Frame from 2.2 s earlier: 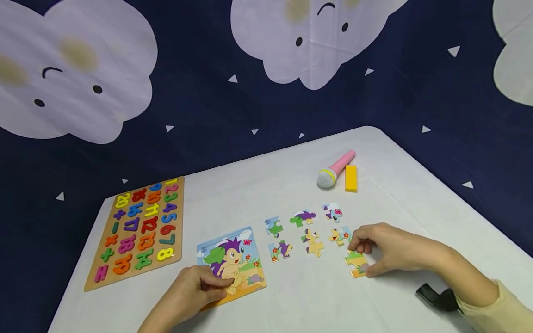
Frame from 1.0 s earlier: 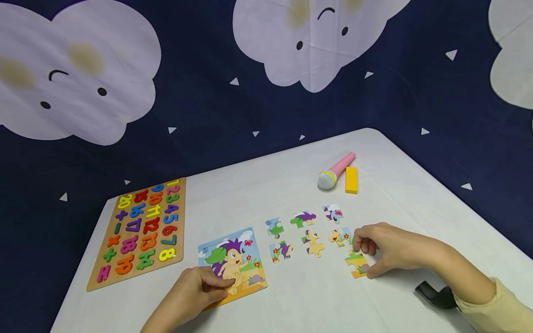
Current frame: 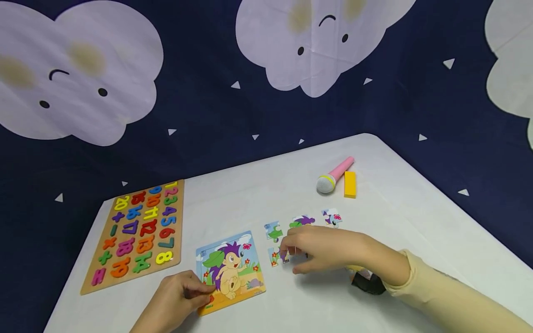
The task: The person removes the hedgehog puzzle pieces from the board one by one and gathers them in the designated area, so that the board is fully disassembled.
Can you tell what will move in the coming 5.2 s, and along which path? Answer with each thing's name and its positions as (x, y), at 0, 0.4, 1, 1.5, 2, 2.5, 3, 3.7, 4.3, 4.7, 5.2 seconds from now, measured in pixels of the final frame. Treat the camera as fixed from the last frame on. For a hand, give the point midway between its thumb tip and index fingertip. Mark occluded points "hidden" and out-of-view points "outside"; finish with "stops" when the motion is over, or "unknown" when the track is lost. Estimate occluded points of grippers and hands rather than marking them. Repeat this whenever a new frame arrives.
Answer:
puzzle piece with the hedgehog's belly and feet: (232, 289) (232, 289) (232, 289) (232, 289) (232, 289) (232, 287) (232, 287) (231, 286) (234, 281) (251, 271) (283, 263)
right hand: (290, 267) (262, 271) (245, 278) (241, 283) (242, 287) (242, 289) (240, 289) (239, 289) (243, 282) (260, 273) (293, 264)

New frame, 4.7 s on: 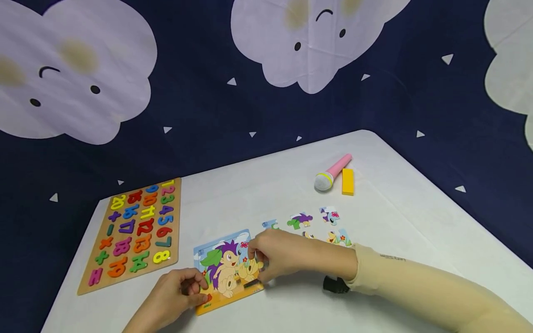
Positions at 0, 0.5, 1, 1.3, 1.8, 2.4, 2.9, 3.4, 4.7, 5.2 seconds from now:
puzzle piece with the hedgehog's belly and feet: (249, 270) (281, 262) (304, 262) (313, 266) (321, 274) stops
left hand: (207, 294) (207, 294) (206, 293) (206, 293) (206, 293) (207, 293) (207, 293) (206, 294) (199, 285) (199, 286)
right hand: (257, 272) (291, 263) (314, 262) (324, 268) (330, 275) (331, 276) (330, 277) (299, 263) (225, 282) (220, 286)

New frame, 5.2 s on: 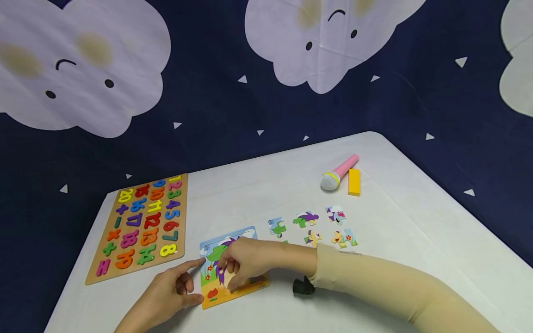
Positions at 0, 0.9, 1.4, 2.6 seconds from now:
orange corner puzzle piece with a red mushroom: (213, 292) (213, 292) (213, 292) (257, 271)
right hand: (226, 281) (219, 286) (219, 288) (259, 267)

